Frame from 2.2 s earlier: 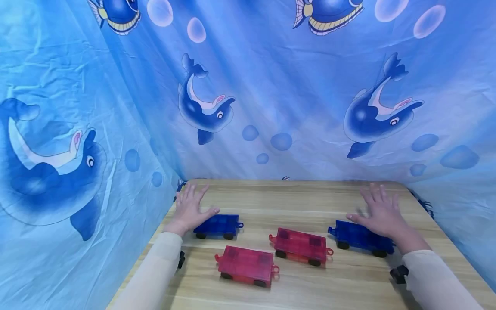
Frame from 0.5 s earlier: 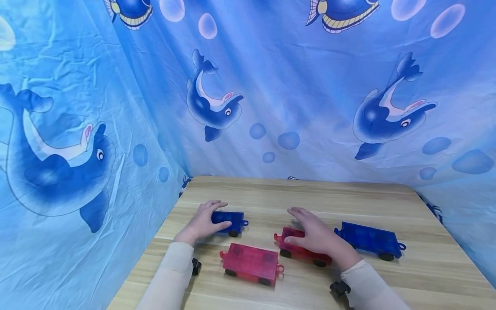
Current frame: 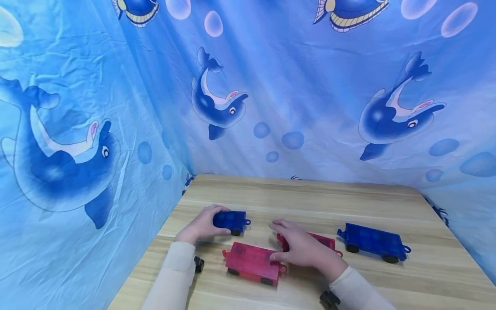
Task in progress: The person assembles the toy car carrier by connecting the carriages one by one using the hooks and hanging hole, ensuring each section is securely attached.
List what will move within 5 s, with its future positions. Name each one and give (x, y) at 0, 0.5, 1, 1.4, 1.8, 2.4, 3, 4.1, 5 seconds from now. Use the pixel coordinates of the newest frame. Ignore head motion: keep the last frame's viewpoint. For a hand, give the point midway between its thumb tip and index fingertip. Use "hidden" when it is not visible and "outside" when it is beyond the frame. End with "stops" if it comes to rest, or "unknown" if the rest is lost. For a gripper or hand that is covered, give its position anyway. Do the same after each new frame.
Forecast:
blue toy carriage: (225, 221) (222, 223) (221, 224) (215, 219) (210, 216) (209, 217) (212, 222) (210, 225) (206, 226)
red toy carriage: (253, 261) (254, 262) (253, 261) (252, 254) (251, 245) (256, 236) (257, 233) stops
left hand: (225, 223) (222, 226) (218, 226) (212, 220) (206, 218) (205, 219) (209, 224) (206, 227) (201, 229)
right hand: (265, 242) (257, 260) (255, 266) (254, 259) (254, 249) (259, 242) (260, 240) (260, 239) (264, 235)

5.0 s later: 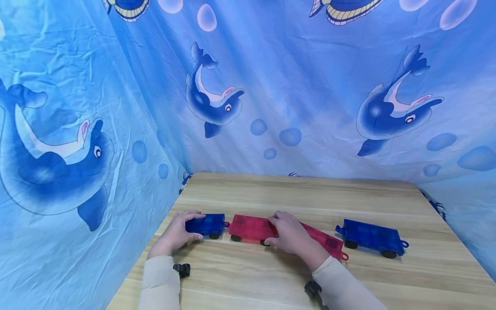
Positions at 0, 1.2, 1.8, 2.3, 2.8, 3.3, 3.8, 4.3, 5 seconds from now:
red toy carriage: (319, 240) (315, 241) (315, 240) (315, 240) (312, 240) (311, 241) (309, 241) stops
left hand: (198, 228) (232, 218) (262, 232) (257, 235) stops
right hand: (262, 233) (284, 235) (300, 239) (305, 241) (304, 242) (304, 242) (302, 244) (300, 244) (297, 246)

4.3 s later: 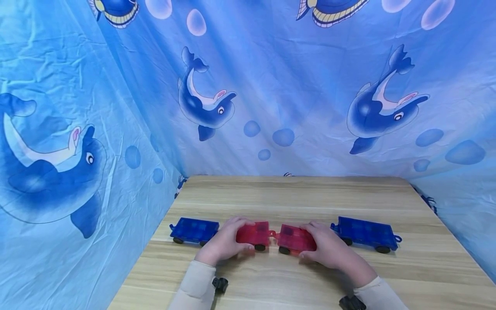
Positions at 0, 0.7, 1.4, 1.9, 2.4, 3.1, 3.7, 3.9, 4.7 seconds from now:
left hand: (251, 238) (252, 238) (249, 240) (248, 239) (243, 238) (244, 238) (254, 234) (267, 233) (293, 243)
right hand: (295, 243) (292, 245) (293, 244) (296, 242) (297, 241) (298, 241) (303, 234) (317, 228) (352, 228)

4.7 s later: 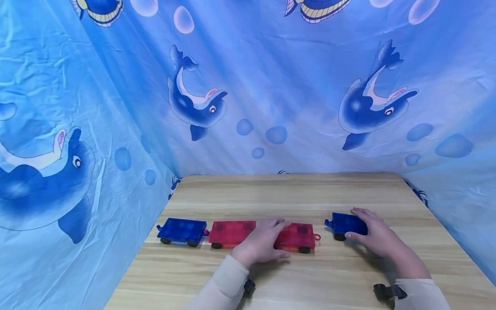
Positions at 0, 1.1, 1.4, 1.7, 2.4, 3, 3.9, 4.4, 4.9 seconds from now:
blue toy carriage: (359, 229) (352, 231) (349, 233) (348, 234) (344, 236) stops
left hand: (286, 240) (282, 241) (282, 240) (282, 239) (282, 238) (282, 239) (282, 241) (281, 241) (269, 240)
right hand: (345, 224) (339, 230) (337, 231) (335, 232) (330, 235) stops

